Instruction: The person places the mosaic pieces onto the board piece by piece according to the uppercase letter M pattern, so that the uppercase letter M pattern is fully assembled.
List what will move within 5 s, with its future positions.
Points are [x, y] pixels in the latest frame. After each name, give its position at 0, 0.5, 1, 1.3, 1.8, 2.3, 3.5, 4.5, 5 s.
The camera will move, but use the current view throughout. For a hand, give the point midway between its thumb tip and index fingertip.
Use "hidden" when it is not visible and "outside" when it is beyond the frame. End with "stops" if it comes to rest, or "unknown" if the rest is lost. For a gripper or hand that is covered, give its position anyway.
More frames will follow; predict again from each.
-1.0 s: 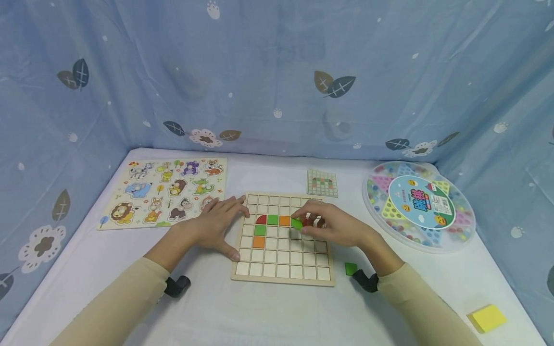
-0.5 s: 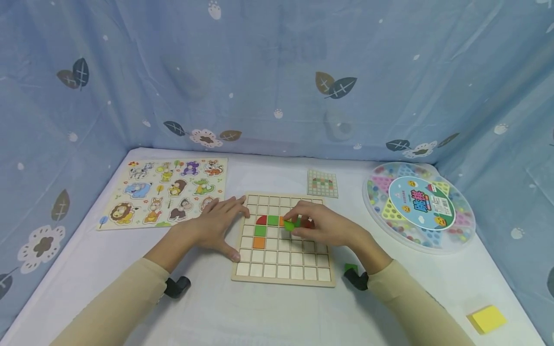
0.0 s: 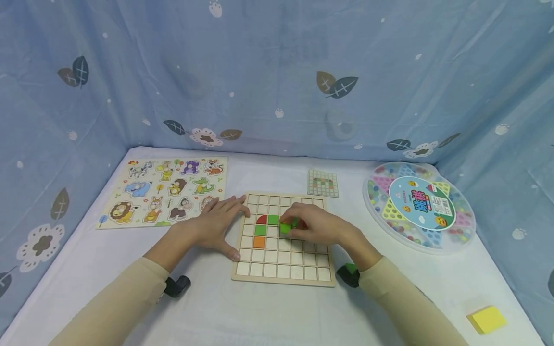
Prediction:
green square mosaic tile: [352, 268] [352, 268] [352, 268] [352, 268] [352, 268] [352, 268] [352, 268] [347, 249] [342, 235]
right hand: [284, 230] [284, 231] [283, 233] [284, 232] [297, 231] [320, 233] [347, 266] [346, 249] [342, 236]

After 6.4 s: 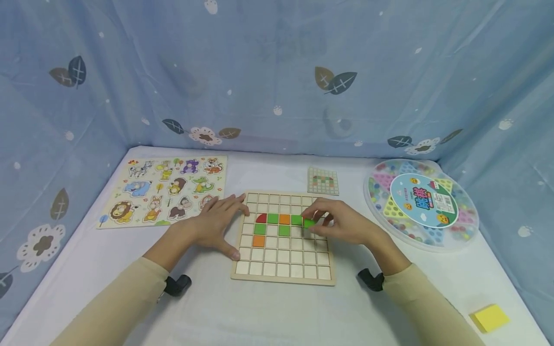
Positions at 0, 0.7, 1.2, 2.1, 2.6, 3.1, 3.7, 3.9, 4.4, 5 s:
orange square mosaic tile: hidden hidden hidden hidden hidden hidden [357, 236] [356, 236] [356, 228] [349, 225]
right hand: [308, 226] [307, 231] [306, 232] [310, 230] [325, 231] [347, 233] [357, 237] [356, 237] [357, 229] [351, 227]

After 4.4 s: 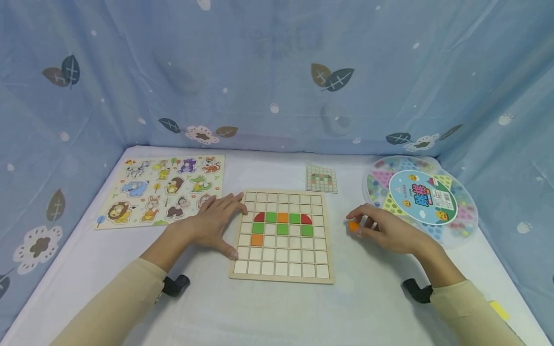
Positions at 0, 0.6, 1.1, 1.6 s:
orange square mosaic tile: [354, 227] [347, 223] [333, 224] [319, 227]
right hand: [355, 228] [349, 226] [335, 227] [319, 230]

